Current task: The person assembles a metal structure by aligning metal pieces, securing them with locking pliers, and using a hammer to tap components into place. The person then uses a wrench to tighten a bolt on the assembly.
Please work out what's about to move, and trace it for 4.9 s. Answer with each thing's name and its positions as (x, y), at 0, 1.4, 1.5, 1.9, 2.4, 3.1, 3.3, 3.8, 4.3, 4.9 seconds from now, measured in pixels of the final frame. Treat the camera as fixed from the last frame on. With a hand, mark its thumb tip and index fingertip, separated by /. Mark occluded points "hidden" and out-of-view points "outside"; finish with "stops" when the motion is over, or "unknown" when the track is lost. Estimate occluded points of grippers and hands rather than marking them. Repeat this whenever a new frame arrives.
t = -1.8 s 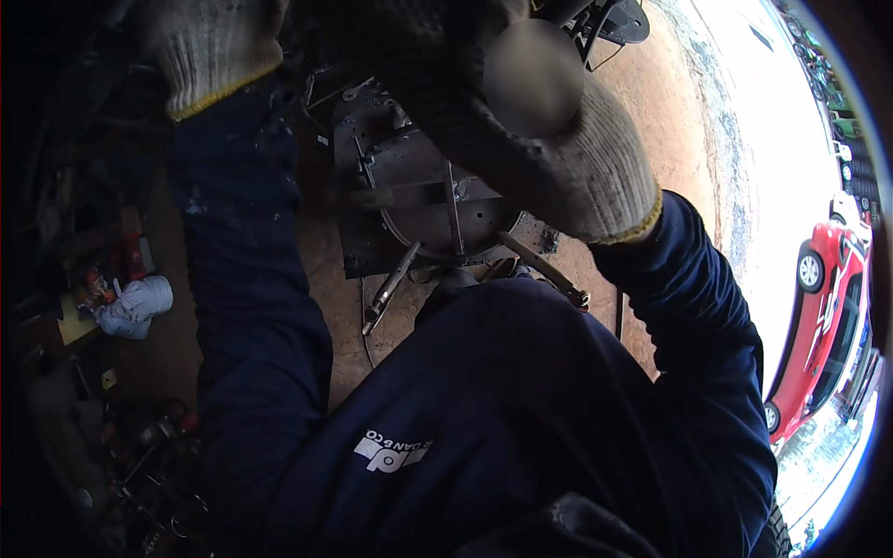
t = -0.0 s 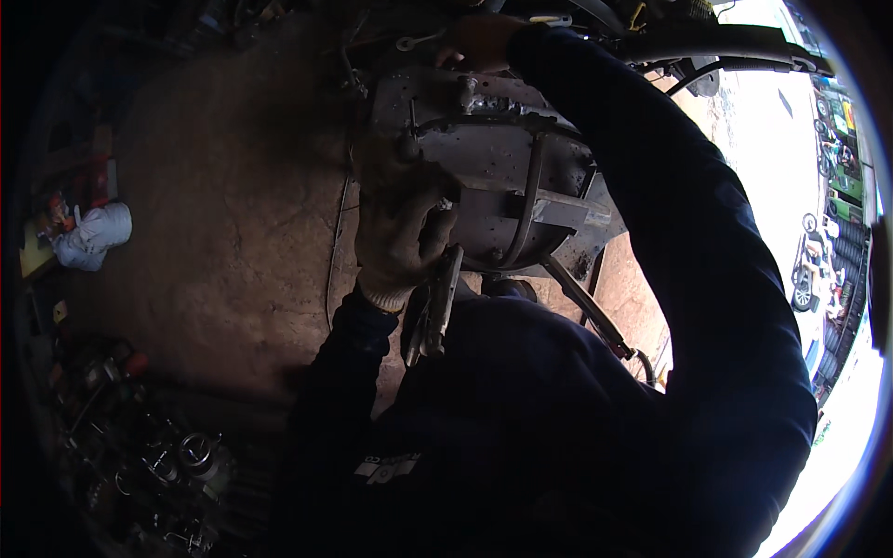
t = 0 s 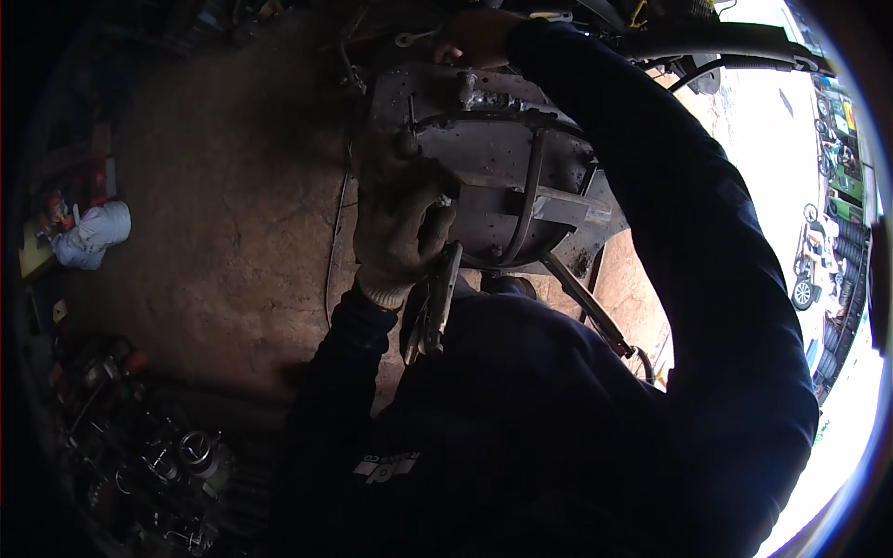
right hand: (457, 56)/(441, 46) (519, 197)/(492, 198) (516, 194)/(491, 194) (515, 63)/(498, 50) (476, 56)/(476, 50) (521, 197)/(500, 195) (521, 202)/(497, 195) (449, 39)/(441, 35) (411, 49)/(408, 44) (419, 50)/(417, 44)

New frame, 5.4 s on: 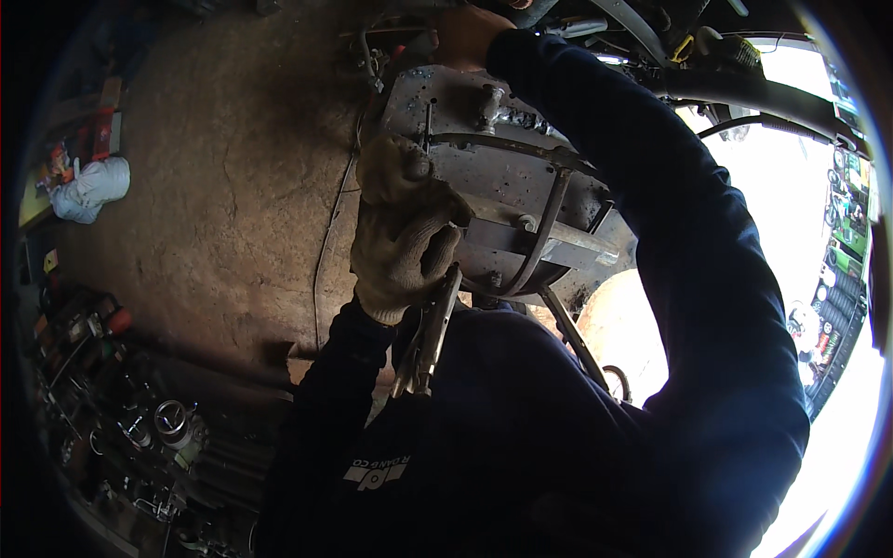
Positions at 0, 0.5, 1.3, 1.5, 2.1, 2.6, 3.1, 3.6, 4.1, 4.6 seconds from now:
flat metal washer: hidden (545, 167) (522, 223) stops
steel hex nut: hidden hidden hidden hidden hidden (542, 185) (527, 224) (519, 226) (514, 222) (486, 206)
left hand: (454, 227)/(463, 213) (445, 223)/(446, 198) (433, 227)/(441, 200) (435, 225)/(438, 201) (446, 230)/(447, 207) (440, 223)/(446, 199) (450, 236)/(431, 193) (456, 216)/(463, 188) (434, 215)/(431, 198) (412, 205)/(407, 189)
right hand: (435, 48)/(431, 39) (546, 161)/(528, 144) (519, 232)/(497, 223) (504, 146)/(484, 134) (472, 41)/(471, 35) (539, 194)/(519, 185) (524, 235)/(503, 227) (522, 242)/(491, 231) (524, 235)/(482, 213) (574, 117)/(547, 105)

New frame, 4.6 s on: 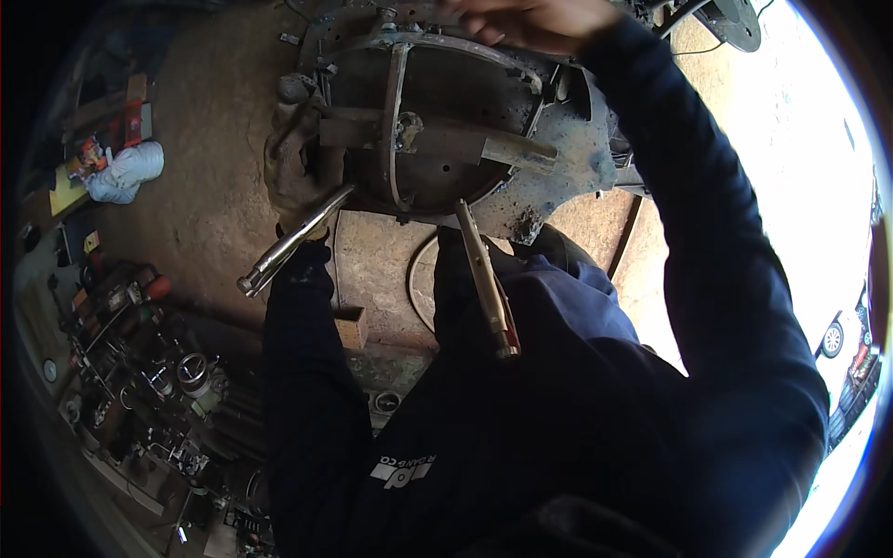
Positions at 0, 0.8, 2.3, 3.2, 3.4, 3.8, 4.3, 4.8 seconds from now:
right hand: (462, 7)/(439, 6) (455, 144)/(415, 105) (424, 152)/(394, 122) (431, 154)/(398, 116) (427, 148)/(396, 117) stops

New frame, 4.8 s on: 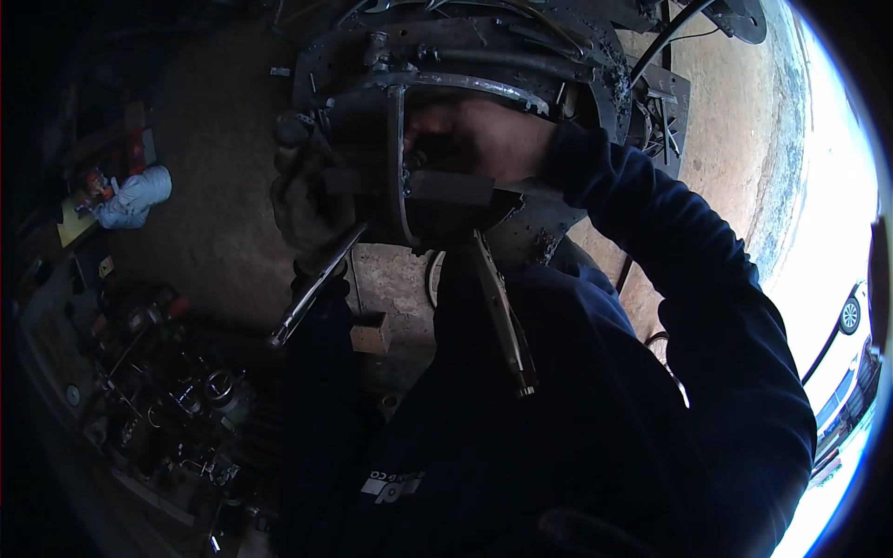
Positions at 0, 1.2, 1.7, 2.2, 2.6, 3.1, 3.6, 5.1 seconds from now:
right hand: (429, 175)/(396, 152) (445, 162)/(418, 136) outside (541, 8)/outside (534, 2)/outside outside outside outside

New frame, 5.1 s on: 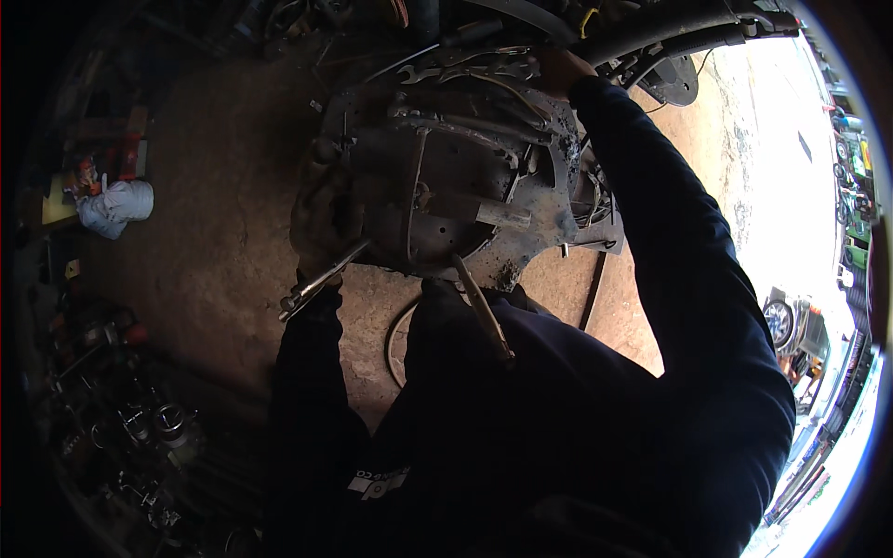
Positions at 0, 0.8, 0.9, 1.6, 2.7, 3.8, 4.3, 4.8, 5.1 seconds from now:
large open-ended wrench: (467, 70) (467, 70) (467, 70) (570, 58) (518, 63) (451, 114) (409, 145) (457, 153) (461, 112)
right hand: (524, 82)/(524, 58) (521, 88)/(516, 72) (523, 88)/(517, 72) (576, 57)/(568, 44) (540, 64)/(541, 60) (457, 101)/(462, 91) (411, 112)/(407, 97) (489, 131)/(482, 130) (476, 97)/(479, 89)

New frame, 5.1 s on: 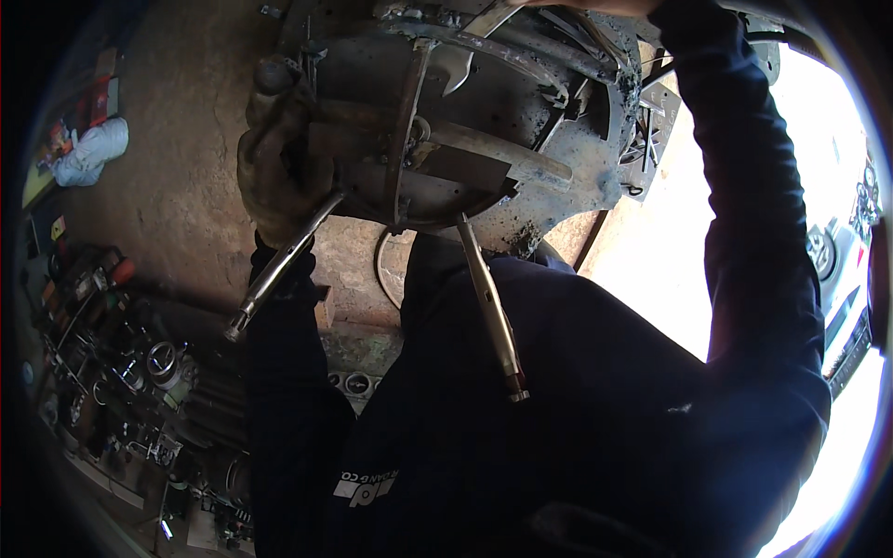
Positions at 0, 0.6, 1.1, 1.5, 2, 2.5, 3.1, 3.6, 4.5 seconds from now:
large open-ended wrench: (487, 21) (392, 54) (480, 84) (483, 40) (402, 60) (479, 84) (449, 52) (409, 54) (462, 72)
right hand: outside (373, 21)/(375, 15) (510, 54)/(508, 49) (508, 19)/(514, 7) (407, 16)/(388, 4) (510, 44)/(505, 40) (466, 12)/outside (410, 7)/outside (484, 33)/(476, 24)

